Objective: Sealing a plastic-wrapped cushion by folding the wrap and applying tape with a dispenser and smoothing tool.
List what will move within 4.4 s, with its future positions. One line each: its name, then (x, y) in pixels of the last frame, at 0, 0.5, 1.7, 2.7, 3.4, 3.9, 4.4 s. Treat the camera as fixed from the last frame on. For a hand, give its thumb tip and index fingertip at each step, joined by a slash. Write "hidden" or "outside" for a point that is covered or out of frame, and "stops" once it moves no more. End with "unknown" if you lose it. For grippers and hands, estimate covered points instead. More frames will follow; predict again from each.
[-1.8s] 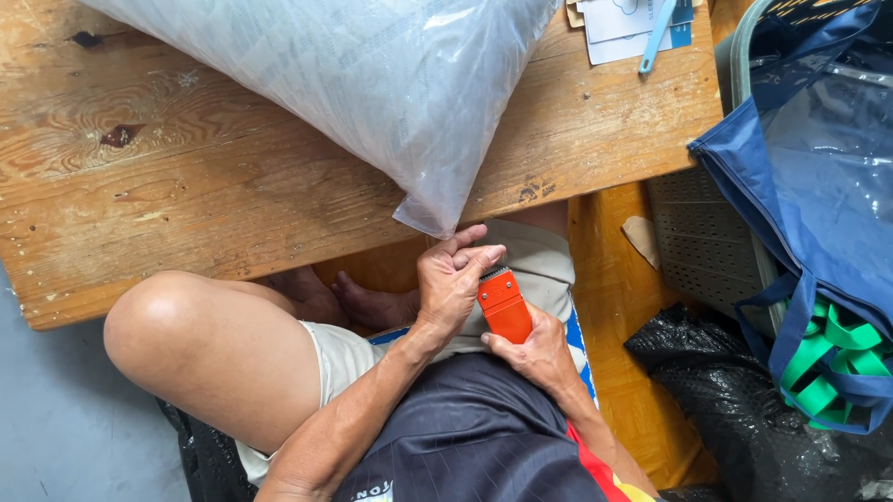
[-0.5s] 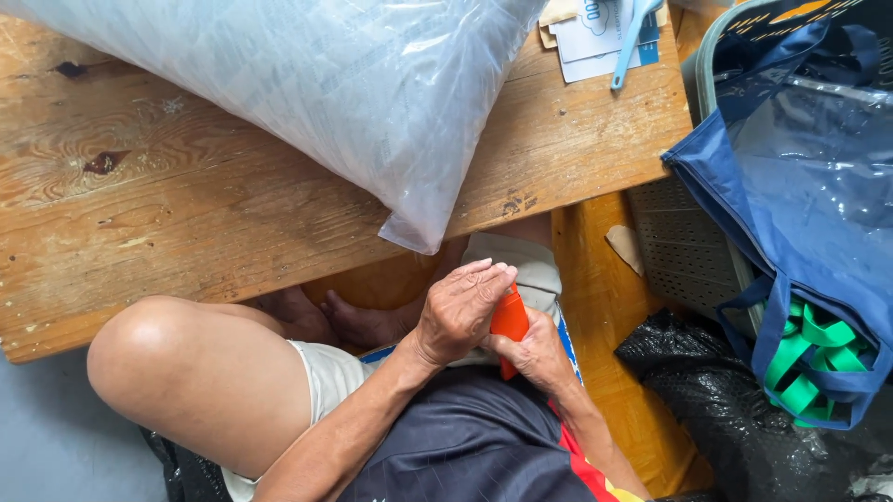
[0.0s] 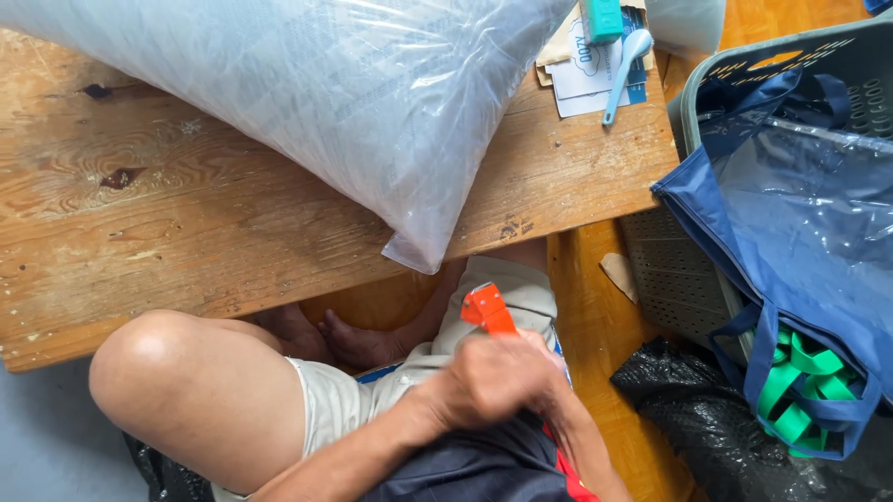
orange tape dispenser: (491, 315) (596, 168) (499, 199) stops
plastic-wrapped white cushion: (342, 77) (342, 77) (342, 77) (342, 117) (345, 109) (341, 99) (349, 90)
strip of clear tape: hidden hidden (429, 317) (397, 265) (409, 259) hidden hidden
left hand: (543, 383)/(554, 379) (433, 327)/(447, 242) (431, 360)/(390, 292) (357, 269)/(363, 251) (400, 252)/(380, 250) (393, 242)/(369, 237) (399, 227)/(370, 221)
right hand: (524, 341)/(521, 337) (560, 195)/(603, 193) (442, 325)/(466, 311) (413, 267)/(436, 240) (414, 266)/(449, 230) (439, 89)/(465, 11) (434, 58)/outside

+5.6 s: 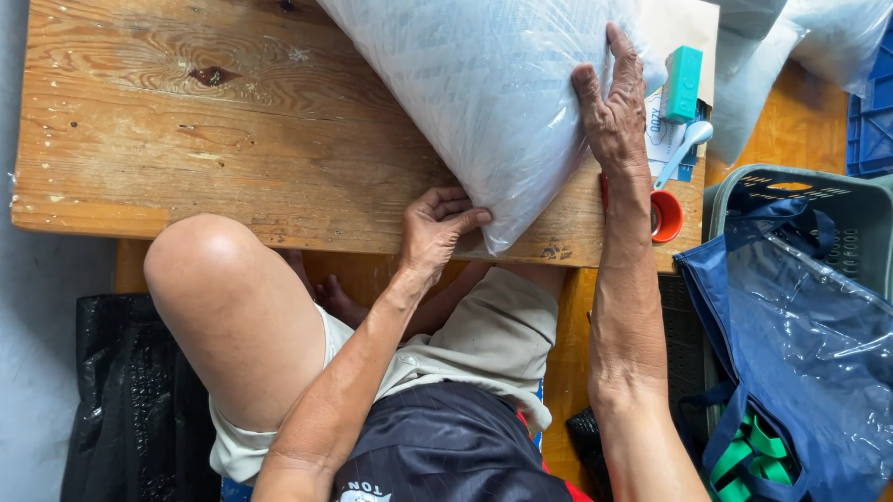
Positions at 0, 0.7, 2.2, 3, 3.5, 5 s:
plastic-wrapped white cushion: (481, 77) (501, 56) (501, 59) (480, 52) (452, 25) (459, 24)
left hand: (489, 217)/(470, 194) (511, 190)/(490, 169) (504, 202)/(490, 179) (513, 217)/(519, 214) (529, 208)/(506, 220) outside
right hand: (583, 69)/(615, 26) (615, 34)/(619, 5) (612, 31)/(620, 7) (590, 59)/(615, 18) (574, 85)/(610, 30) (650, 129)/(644, 116)

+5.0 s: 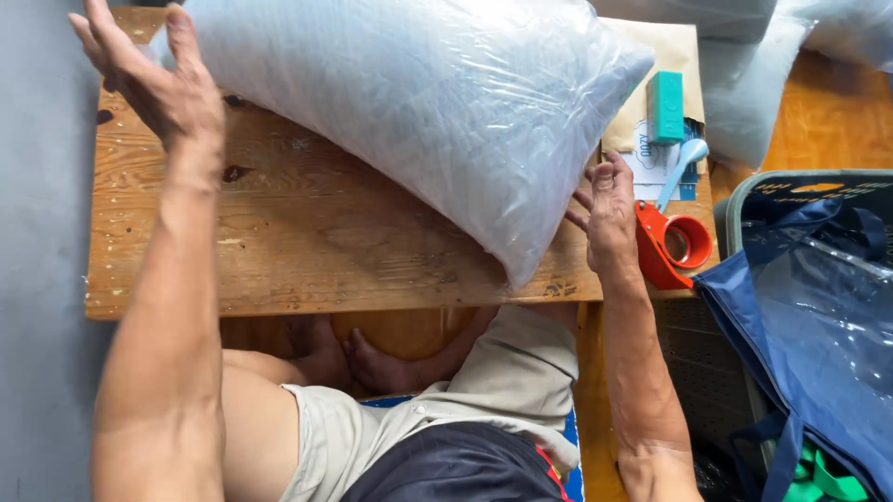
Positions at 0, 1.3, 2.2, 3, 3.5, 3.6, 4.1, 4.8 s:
plastic-wrapped white cushion: (419, 100) (381, 145) (369, 158) stops
teal smoothing brush: (666, 106) (659, 94) (534, 93) (537, 103) (538, 102) (537, 99) (536, 94) (437, 10)
left hand: (172, 6)/outside (390, 207)/(332, 120) (386, 223)/(327, 146) (389, 220)/(333, 145) (395, 215)/(337, 142) (393, 212)/(336, 140) (421, 192)/(342, 149) (431, 224)/(372, 142)
right hand: (608, 165)/(612, 149) (648, 118)/(665, 102) (538, 124)/(551, 101) (539, 127)/(552, 107) (541, 125)/(553, 104) (539, 124)/(553, 102) (535, 126)/(553, 96) (429, 8)/(458, 35)

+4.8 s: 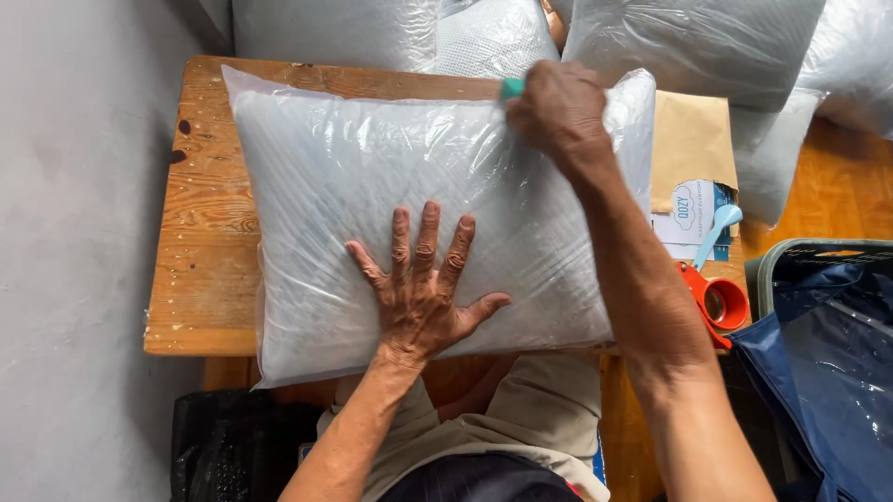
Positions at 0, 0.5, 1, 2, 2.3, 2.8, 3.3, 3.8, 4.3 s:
teal smoothing brush: (519, 93) (581, 91) (429, 153) (610, 140) (509, 146) (637, 174) (652, 223) (669, 180) (606, 134)
left hand: (515, 295)/(469, 221) (512, 300)/(465, 226) (506, 302)/(458, 225) (512, 299)/(463, 224) (510, 301)/(432, 231) (512, 298)/(445, 216) (511, 290)/(444, 206) (510, 293)/(441, 210) (494, 322)/(425, 211)
right hand: (508, 90)/(534, 114) (606, 115)/(600, 87) (432, 187)/(439, 149) (600, 167)/(625, 136) (528, 188)/(532, 138) (647, 208)/(651, 159) (658, 253)/(660, 208) (669, 192)/(676, 163) (617, 176)/(631, 130)

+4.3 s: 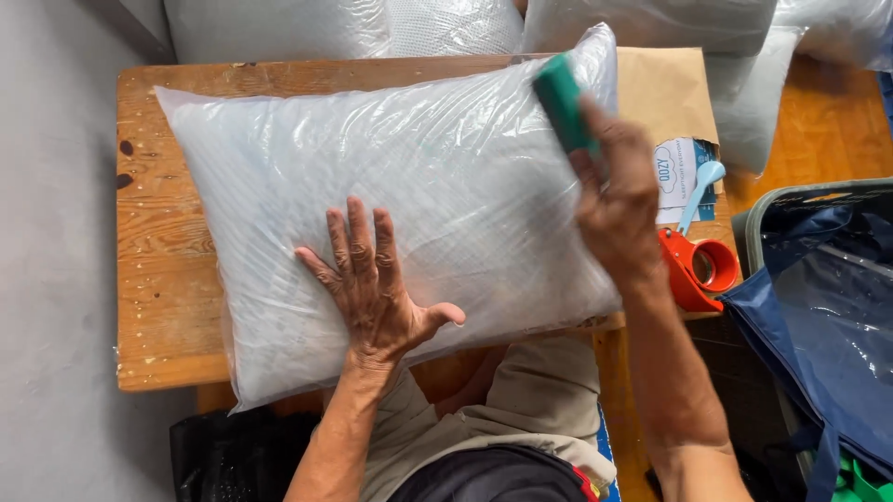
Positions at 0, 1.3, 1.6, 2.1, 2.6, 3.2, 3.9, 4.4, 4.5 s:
plastic-wrapped white cushion: (400, 216) (400, 216) (400, 216) (400, 216) (419, 209) (414, 211) (418, 210) (427, 206) (425, 206)
teal smoothing brush: (565, 106) (412, 103) (635, 56) (638, 334) (633, 169) (520, 140) (419, 232) (638, 185) (631, 176)
left hand: (468, 321)/(380, 212) (484, 298)/(401, 215) (485, 294)/(401, 209) (482, 283)/(391, 199) (315, 258)/(225, 193) (323, 258)/(230, 203) (315, 249)/(250, 202) (371, 275)/(332, 200) (370, 275)/(327, 201)
right hand: (583, 150)/(591, 98) (455, 138)/(439, 66) (633, 89)/(632, 49) (647, 360)/(642, 318) (639, 169)/(635, 155) (543, 188)/(540, 144) (441, 273)/(427, 226) (647, 196)/(646, 176) (637, 199)/(648, 169)

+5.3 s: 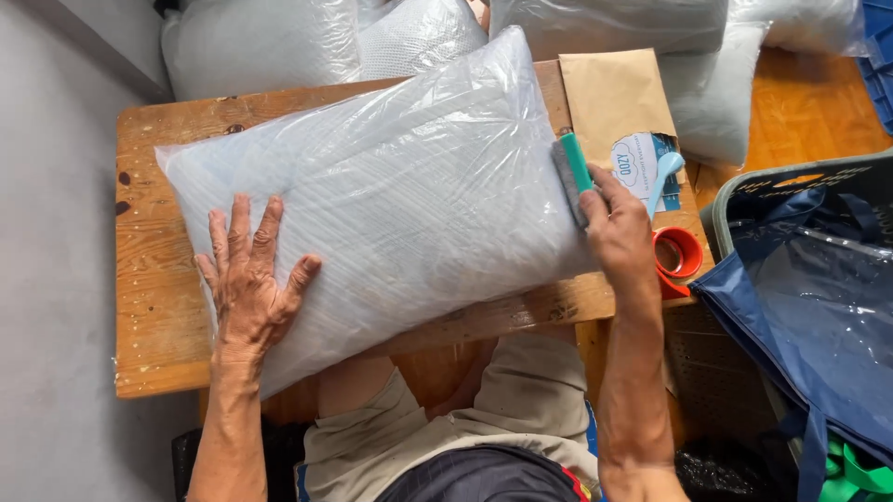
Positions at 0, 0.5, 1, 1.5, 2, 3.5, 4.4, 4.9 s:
teal smoothing brush: (573, 176) (538, 207) (494, 219) (604, 213) (548, 245) (406, 298) (620, 297) (602, 251)
right hand: (586, 193)/(585, 165) (545, 245)/(551, 206) (497, 256)/(506, 217) (616, 231)/(620, 207) (547, 278)/(576, 241) (446, 320)/(429, 293) (621, 330)/(635, 288) (598, 283)/(624, 245)

